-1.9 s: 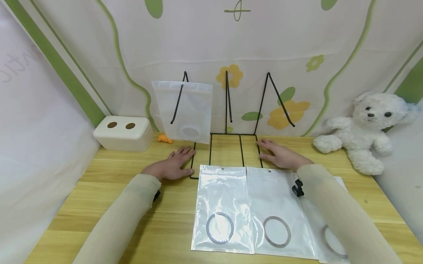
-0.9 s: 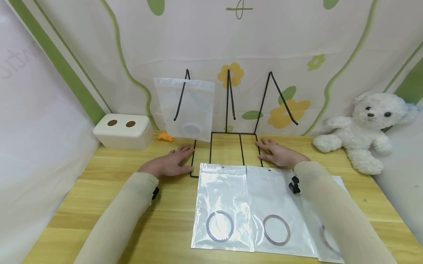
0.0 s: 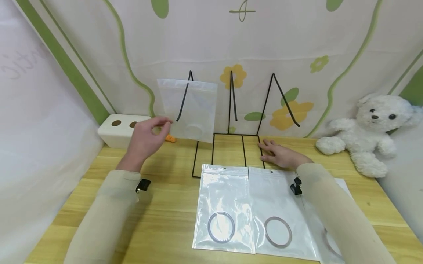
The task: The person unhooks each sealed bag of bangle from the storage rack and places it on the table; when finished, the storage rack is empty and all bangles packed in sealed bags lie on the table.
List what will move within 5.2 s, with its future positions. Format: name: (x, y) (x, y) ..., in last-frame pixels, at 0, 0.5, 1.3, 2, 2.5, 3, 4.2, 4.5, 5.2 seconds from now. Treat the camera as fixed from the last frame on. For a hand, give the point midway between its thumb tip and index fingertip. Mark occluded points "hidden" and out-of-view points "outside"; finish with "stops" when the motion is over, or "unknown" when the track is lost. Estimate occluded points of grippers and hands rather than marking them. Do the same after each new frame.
sealed bag with white bangle: (190, 111) (190, 111) (190, 111) (189, 111) (188, 111) (187, 113) (184, 129) (183, 133) (183, 143)
left hand: (169, 123) (156, 95) (161, 90) (158, 91) (157, 94) (155, 96) (147, 105) (146, 108) (142, 119)

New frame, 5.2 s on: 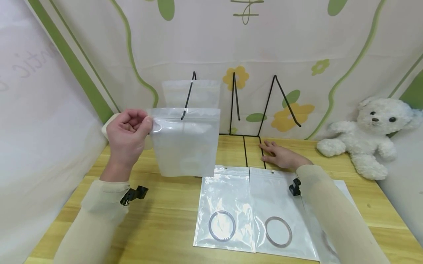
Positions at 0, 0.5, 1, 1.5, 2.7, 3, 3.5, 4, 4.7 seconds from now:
sealed bag with white bangle: (186, 142) (184, 145) (178, 158) (166, 178) (172, 194) (171, 198) (172, 200) stops
left hand: (147, 118) (143, 124) (134, 136) (127, 151) (153, 156) (156, 158) (158, 162) (160, 163) (158, 154)

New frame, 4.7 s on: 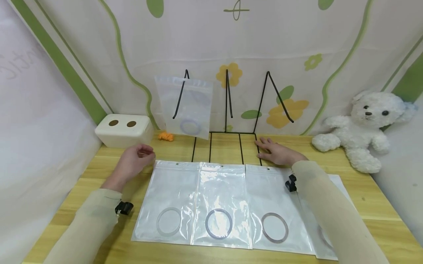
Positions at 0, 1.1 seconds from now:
left hand: (152, 153) (152, 86)

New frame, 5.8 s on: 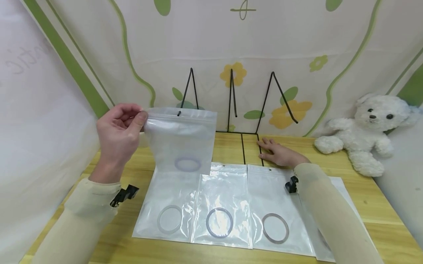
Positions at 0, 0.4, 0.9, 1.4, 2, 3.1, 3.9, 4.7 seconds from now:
sealed bag with lavender bangle: (182, 141) (179, 144) (164, 151) (136, 158) (104, 173) (118, 186) (121, 195) (121, 196)
left hand: (142, 112) (139, 116) (122, 123) (89, 131) (60, 144) (99, 146) (107, 159) (109, 160)

